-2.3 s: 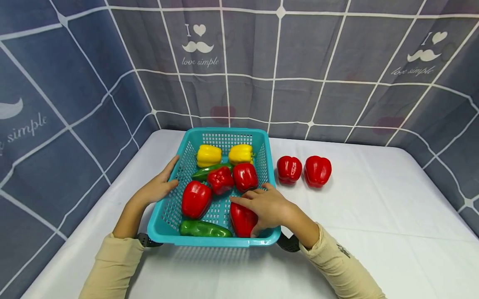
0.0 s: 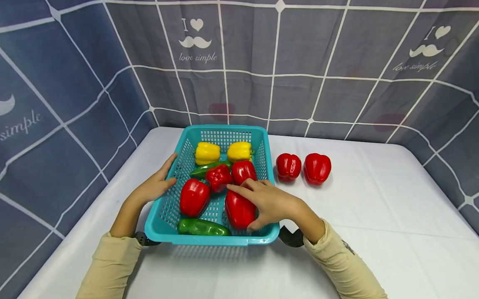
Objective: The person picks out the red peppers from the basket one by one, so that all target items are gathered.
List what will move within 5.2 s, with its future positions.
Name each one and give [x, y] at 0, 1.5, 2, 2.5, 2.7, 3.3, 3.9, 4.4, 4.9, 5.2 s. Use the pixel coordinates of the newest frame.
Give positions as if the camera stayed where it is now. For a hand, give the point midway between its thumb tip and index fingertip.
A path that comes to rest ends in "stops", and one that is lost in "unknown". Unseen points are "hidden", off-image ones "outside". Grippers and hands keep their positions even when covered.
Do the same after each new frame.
red bell pepper: [240, 208] [246, 194] [255, 186] [258, 184] [260, 183] [268, 178] [277, 175] [287, 174] [304, 174] [314, 173]
right hand: [235, 210] [245, 197] [254, 189] [256, 187] [258, 186] [266, 182] [275, 178] [286, 176] [303, 176] [314, 175]

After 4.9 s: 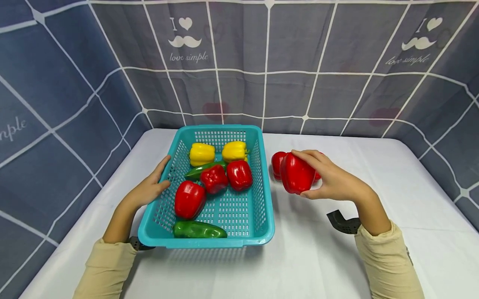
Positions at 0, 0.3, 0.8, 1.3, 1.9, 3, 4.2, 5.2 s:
red bell pepper: [298, 173] [309, 171] [333, 169] [348, 163] [350, 164] [344, 169] stops
right hand: [298, 175] [308, 173] [331, 171] [348, 165] [351, 165] [346, 169] [340, 162] [301, 152]

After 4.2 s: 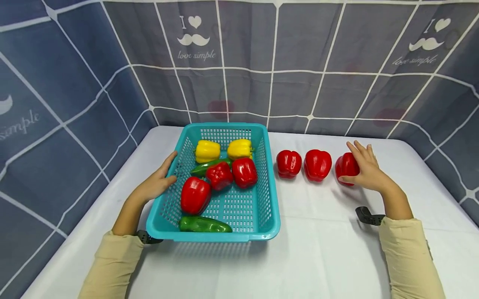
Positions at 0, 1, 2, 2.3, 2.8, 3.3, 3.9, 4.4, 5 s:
right hand: [345, 161] [306, 151] [244, 155] [234, 162] [234, 169] [237, 175] [236, 175] [236, 173] [234, 165]

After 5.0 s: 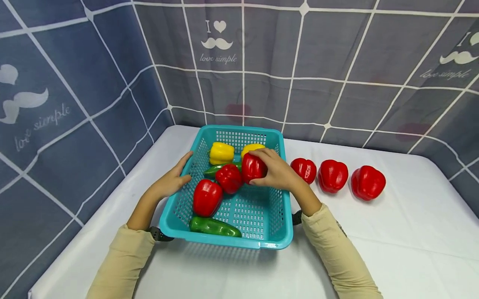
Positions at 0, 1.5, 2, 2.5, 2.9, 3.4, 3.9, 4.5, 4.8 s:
red bell pepper: [254, 169] [292, 170] [305, 179] [301, 188] [302, 197] stops
right hand: [248, 169] [292, 171] [305, 181] [299, 191] [299, 200] [298, 204] stops

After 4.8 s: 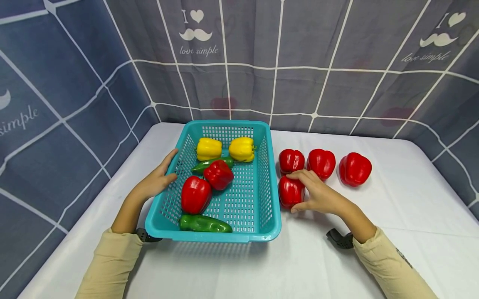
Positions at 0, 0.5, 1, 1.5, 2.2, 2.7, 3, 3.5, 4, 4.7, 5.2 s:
right hand: [289, 196] [289, 195] [291, 193] [291, 191] [288, 182] [282, 173] [272, 166] [240, 151] [212, 149] [208, 161] [212, 168]

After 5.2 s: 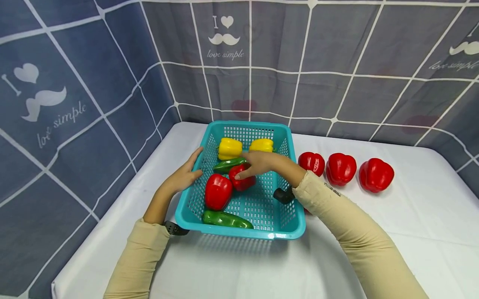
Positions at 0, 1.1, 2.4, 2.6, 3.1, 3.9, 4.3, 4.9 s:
red bell pepper: [242, 177] [242, 177] [272, 162] [286, 163] [306, 165] [340, 173] [348, 187] [348, 192]
right hand: [235, 167] [240, 177] [273, 164] [287, 165] [308, 167] [341, 175] [349, 189] [349, 193]

